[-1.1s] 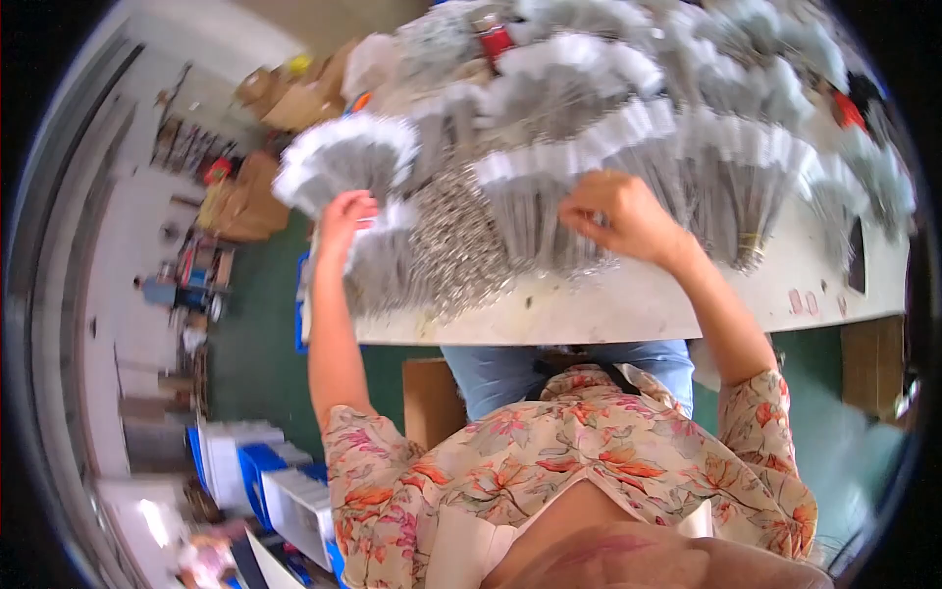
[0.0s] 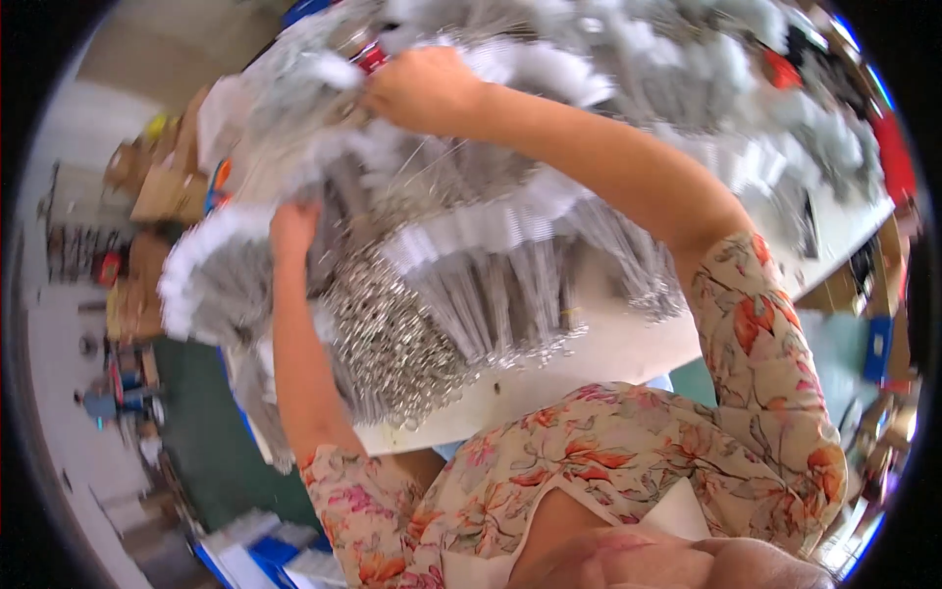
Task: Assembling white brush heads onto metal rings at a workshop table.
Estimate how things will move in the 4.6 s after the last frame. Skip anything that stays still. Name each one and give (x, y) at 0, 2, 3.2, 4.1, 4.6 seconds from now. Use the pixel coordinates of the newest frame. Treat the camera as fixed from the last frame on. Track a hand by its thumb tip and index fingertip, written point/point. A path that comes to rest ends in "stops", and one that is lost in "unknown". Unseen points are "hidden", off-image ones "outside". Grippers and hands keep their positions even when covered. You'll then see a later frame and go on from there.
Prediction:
bunch of large white wire brushes: hidden hidden (571, 438) (540, 418) (567, 404)
left hand: (310, 202)/(300, 212) (443, 279)/(457, 262) (555, 446)/(545, 426) (462, 395)/(465, 390) (476, 420)/(473, 404)
right hand: (389, 105)/(390, 101) (676, 19)/(661, 11) (557, 432)/(559, 432) (498, 421)/(494, 413) (502, 439)/(496, 432)

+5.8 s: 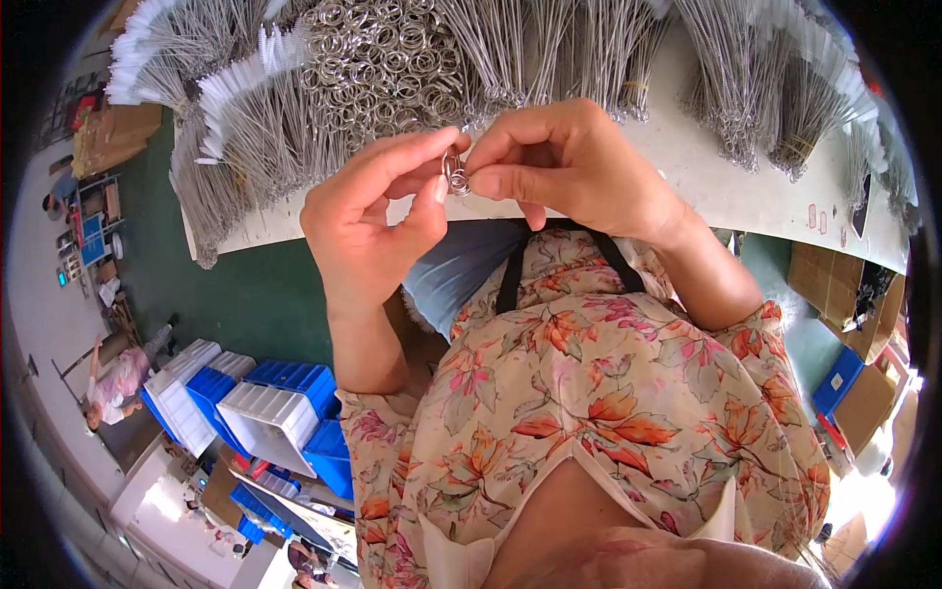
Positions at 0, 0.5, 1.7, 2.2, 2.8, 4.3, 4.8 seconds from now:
bunch of large white wire brushes: (530, 191) (576, 178) (616, 180) stops
metal split ring: (450, 169) (452, 166) (530, 178) (530, 178) (530, 178) hidden hidden
bunch of small white wire brushes: hidden hidden hidden hidden (149, 163) outside (584, 112)
left hand: (434, 177)/(435, 125) (440, 175)/(441, 126) (167, 100)/(177, 96) (202, 188)/(197, 193) (172, 182)/(172, 182) (552, 59)/(563, 40) (542, 159)/(526, 119)
right hand: (482, 184)/(475, 183) (493, 156)/(479, 142) outside outside unknown

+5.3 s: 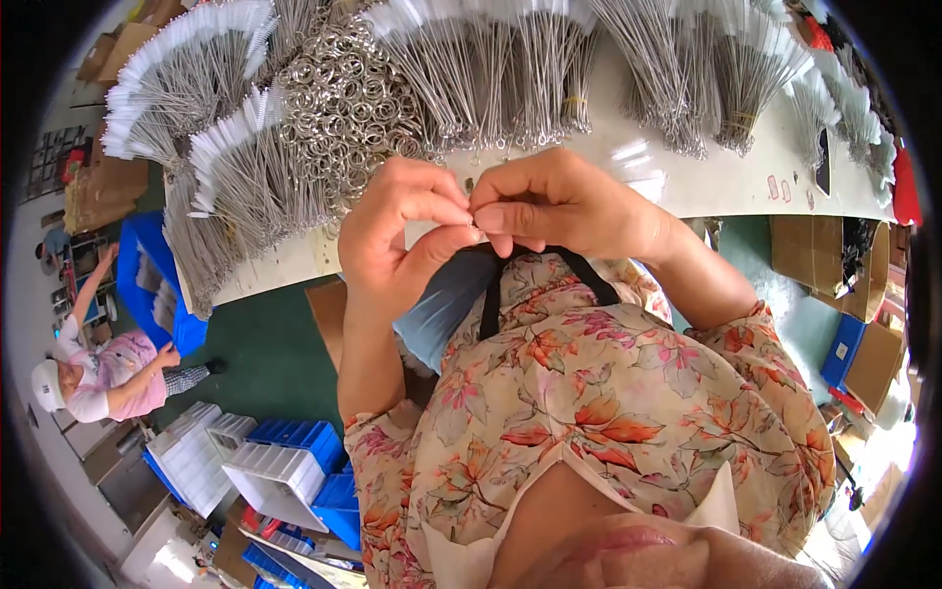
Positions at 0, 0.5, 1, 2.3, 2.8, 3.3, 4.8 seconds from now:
bunch of large white wire brushes: (626, 165) (626, 165) (570, 219) (472, 226) (442, 228) (442, 232) (471, 225)
metal split ring: hidden (485, 194) (459, 237) (417, 196) (417, 170) (408, 166) (428, 154)
bunch of small white wire brushes: (537, 228) (637, 209) (556, 245) (497, 209) (486, 183) (497, 214) (505, 212)
left hand: (481, 234)/(462, 216) (488, 206)/(474, 202) (446, 234)/(458, 211) (403, 184)/(414, 157) (394, 155)/(405, 147) (386, 149)/(406, 140) (442, 246)/(439, 235)
right hand: (490, 224)/(487, 235) (559, 235)/(562, 225) (500, 249)/(493, 243) (463, 194)/(443, 191) (448, 167)/(432, 161) (439, 168)/(429, 163) (428, 193)/(457, 188)

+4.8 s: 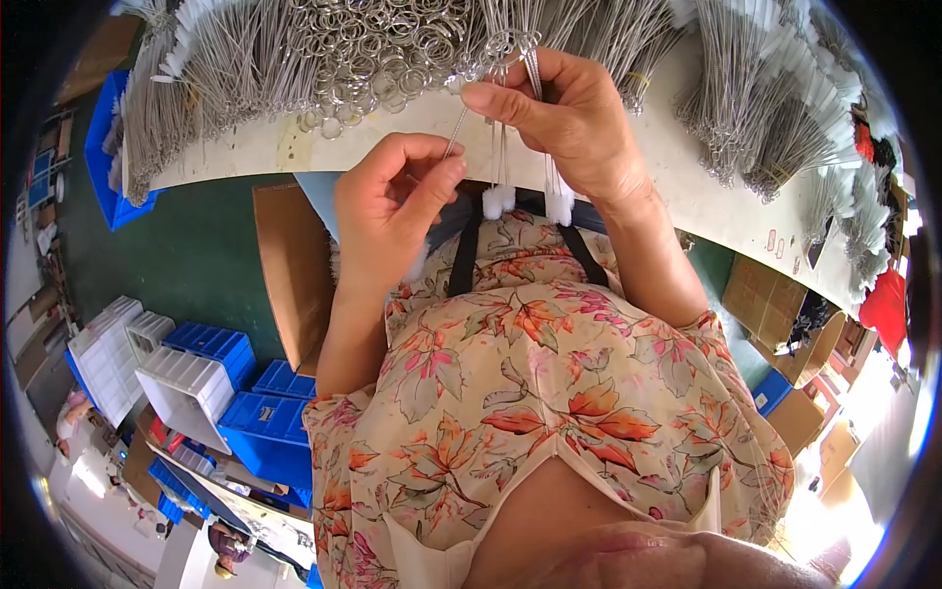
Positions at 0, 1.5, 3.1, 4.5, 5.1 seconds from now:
bunch of large white wire brushes: (499, 155) (434, 196) (393, 235) hidden hidden
metal split ring: (500, 53) (444, 97) (440, 283) hidden hidden
bunch of small white wire brushes: (551, 155) (479, 185) (437, 256) hidden hidden
left hand: (453, 167)/(452, 153) (375, 204)/(379, 183) (393, 299)/(301, 253) (154, 69)/(149, 61) outside
right hand: (471, 99)/(500, 108) (399, 139)/(444, 147) (411, 290)/(412, 277) (542, 32)/(536, 19) unknown

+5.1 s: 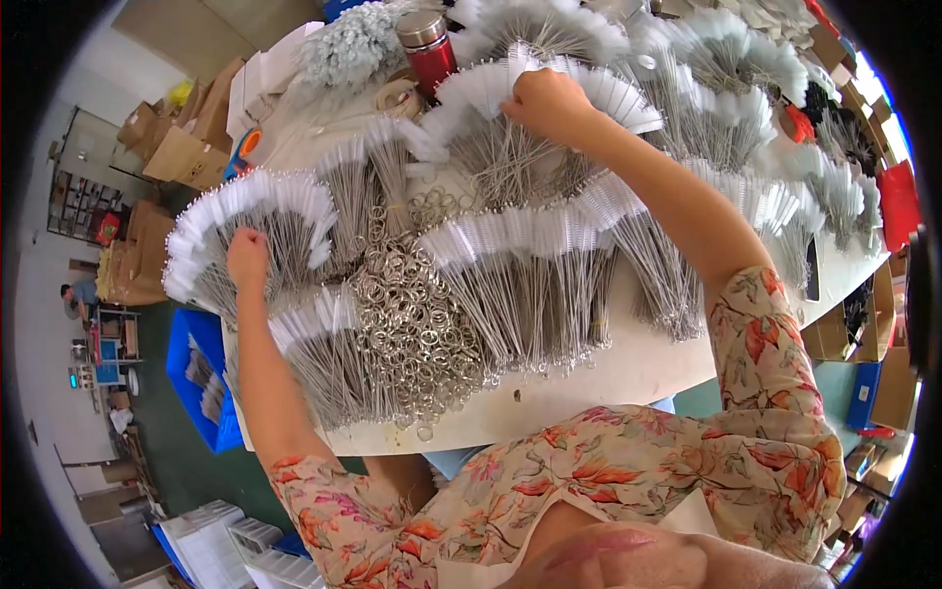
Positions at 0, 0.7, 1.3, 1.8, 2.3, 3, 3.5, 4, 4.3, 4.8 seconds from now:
bunch of large white wire brushes: hidden hidden (267, 147) (294, 273) (340, 348) (413, 369) (438, 464) (580, 381) (572, 432) (628, 404)
left hand: (257, 235)/(250, 239) (318, 183)/(318, 186) (293, 182)/(294, 186) (309, 316)/(324, 305) (355, 384)/(372, 376) (430, 352)/(441, 332) (451, 376)/(443, 374) (462, 430)/(387, 385) (536, 459)/(522, 409) (526, 407)/(520, 396)
right hand: (504, 109)/(519, 106) (500, 101)/(512, 107) (684, 87)/(690, 84) (634, 76)/(634, 69) (631, 97)/(634, 91) (616, 64)/(603, 79) (496, 318)/(473, 317) (525, 384)/(515, 388) (536, 438)/(539, 441) (588, 408)/(594, 410)

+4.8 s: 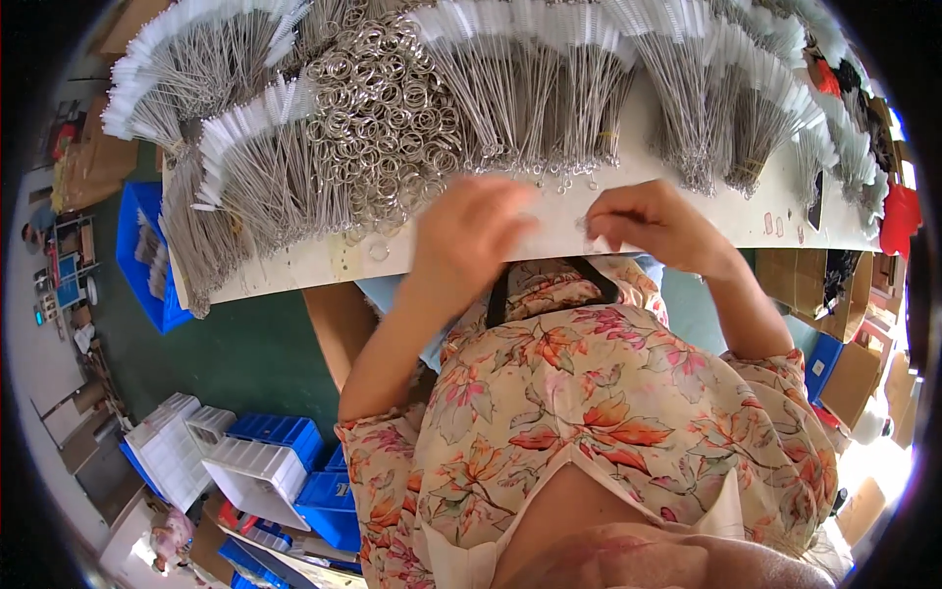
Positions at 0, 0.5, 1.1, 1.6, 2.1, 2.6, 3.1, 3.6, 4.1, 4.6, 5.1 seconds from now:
bunch of large white wire brushes: (648, 239) (690, 204) (590, 199) (634, 175) (558, 208) (538, 212) (546, 200) (567, 200) (583, 206) (562, 215) (562, 215)
metal split ring: hidden hidden (465, 163) (474, 220) (468, 199) (461, 199) (447, 187) (457, 198) (467, 210) (472, 238) (472, 238)
left hand: (518, 218)/(514, 198) (397, 118)/(392, 107) (446, 152)/(442, 142) (464, 221)/(475, 186) (464, 216)/(434, 156) (449, 209)/(442, 154) (437, 206)/(427, 142) (442, 213)/(437, 159) (381, 169)/(383, 142) (271, 126)/(264, 129) (172, 212)/(166, 220)
right hand: (598, 233)/(602, 241) (618, 230)/(612, 229) (493, 214)/(487, 200) (515, 240)/(512, 225) (502, 185)/(492, 195) (489, 202)/(484, 209) (493, 197)/(476, 185) (493, 191)/(478, 178) (494, 217)/(489, 212) (477, 59)/(487, 49) outside

